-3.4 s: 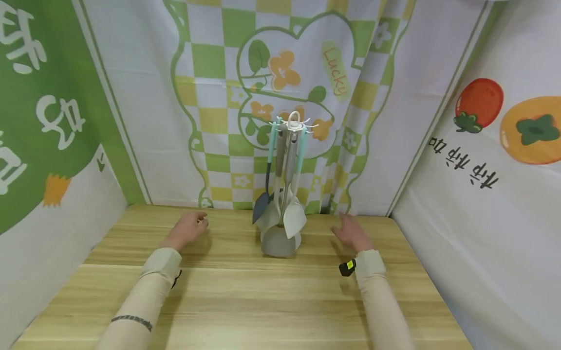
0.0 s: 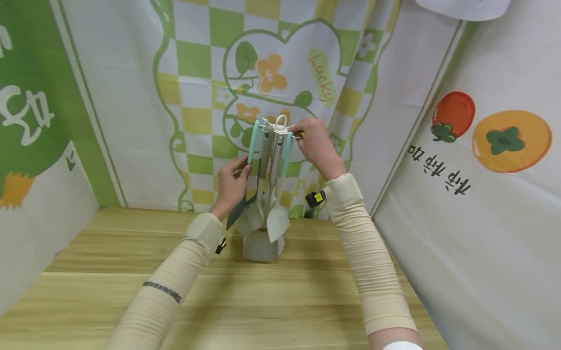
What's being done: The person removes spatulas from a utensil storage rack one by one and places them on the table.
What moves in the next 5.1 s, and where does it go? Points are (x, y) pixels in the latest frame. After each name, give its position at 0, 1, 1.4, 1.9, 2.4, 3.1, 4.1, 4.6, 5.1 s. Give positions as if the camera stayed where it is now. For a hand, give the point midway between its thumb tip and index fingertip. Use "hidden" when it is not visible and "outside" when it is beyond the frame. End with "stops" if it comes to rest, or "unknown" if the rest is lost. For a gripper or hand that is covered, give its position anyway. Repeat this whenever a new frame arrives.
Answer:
wide dark spatula with mint handle: (245, 187) (238, 185) (235, 187) (231, 192) (228, 203) (226, 212) (223, 222) (222, 229) (224, 234)
left hand: (244, 160) (234, 158) (231, 159) (229, 164) (227, 172) (225, 179) (222, 189) (221, 194) (221, 199)

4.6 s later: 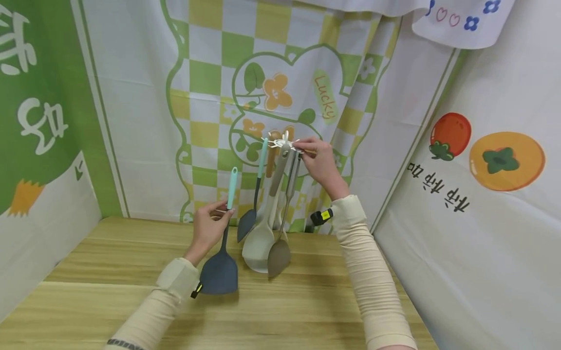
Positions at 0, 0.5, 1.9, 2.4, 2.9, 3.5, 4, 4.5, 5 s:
wide dark spatula with mint handle: (224, 239) (226, 245) (227, 253) (226, 256) (224, 260) (224, 264) (223, 268) stops
left hand: (225, 205) (225, 210) (224, 217) (225, 222) (225, 224) (222, 229) (223, 234) stops

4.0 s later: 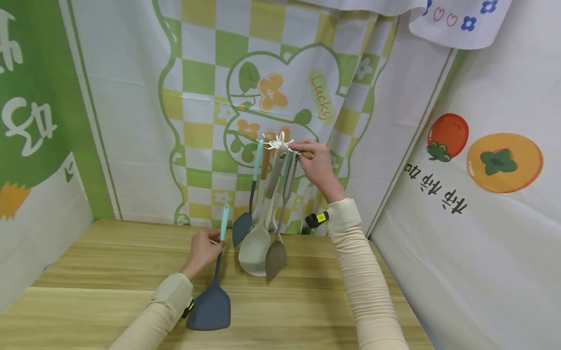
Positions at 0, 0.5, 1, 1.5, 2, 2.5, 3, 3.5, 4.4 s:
left hand: (218, 237) (216, 239) (218, 241) (217, 242) (216, 245) (218, 247) (217, 252) (217, 251) (215, 232)

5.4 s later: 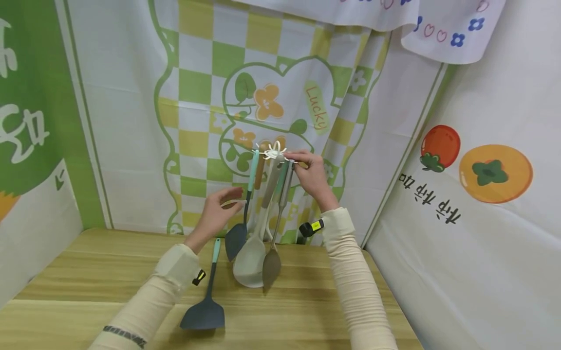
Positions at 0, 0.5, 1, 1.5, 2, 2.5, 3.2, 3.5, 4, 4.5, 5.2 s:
dark spatula with mint handle: (246, 208) (246, 208) (248, 211) (246, 212) (243, 212) (236, 215) (224, 218) (219, 223) (210, 228) (202, 235) (195, 244)
left hand: (237, 194) (246, 182) (249, 182) (249, 180) (245, 177) (237, 180) (226, 183) (220, 186) (212, 190) (206, 196) (200, 203)

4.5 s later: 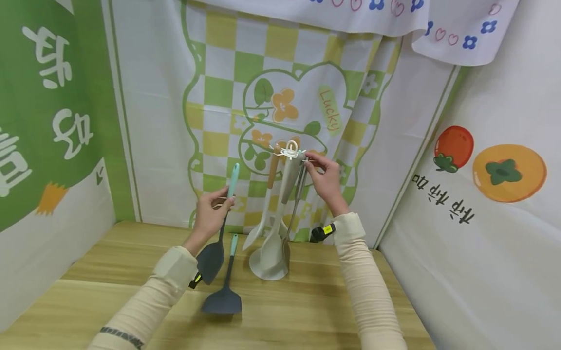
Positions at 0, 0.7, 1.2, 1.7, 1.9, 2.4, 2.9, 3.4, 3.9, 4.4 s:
dark spatula with mint handle: (223, 227) (217, 234) (212, 238) (204, 243) (201, 247) (197, 250) (195, 250) stops
left hand: (226, 191) (221, 197) (217, 199) (211, 204) (207, 207) (202, 211) (201, 211) (198, 210) stops

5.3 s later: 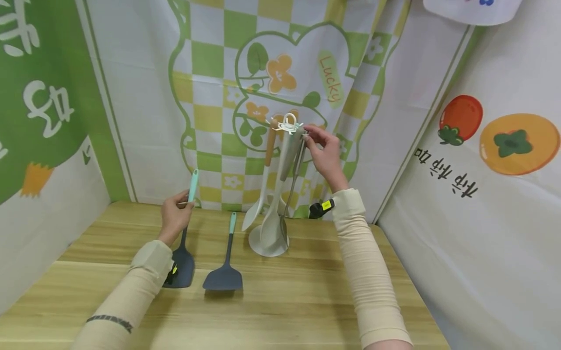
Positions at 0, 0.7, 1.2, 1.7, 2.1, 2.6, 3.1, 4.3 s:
dark spatula with mint handle: (184, 233) (182, 238) (181, 240) (182, 242) stops
left hand: (186, 196) (183, 200) (182, 206) (184, 209) (185, 210) (188, 212) (189, 214) (191, 220)

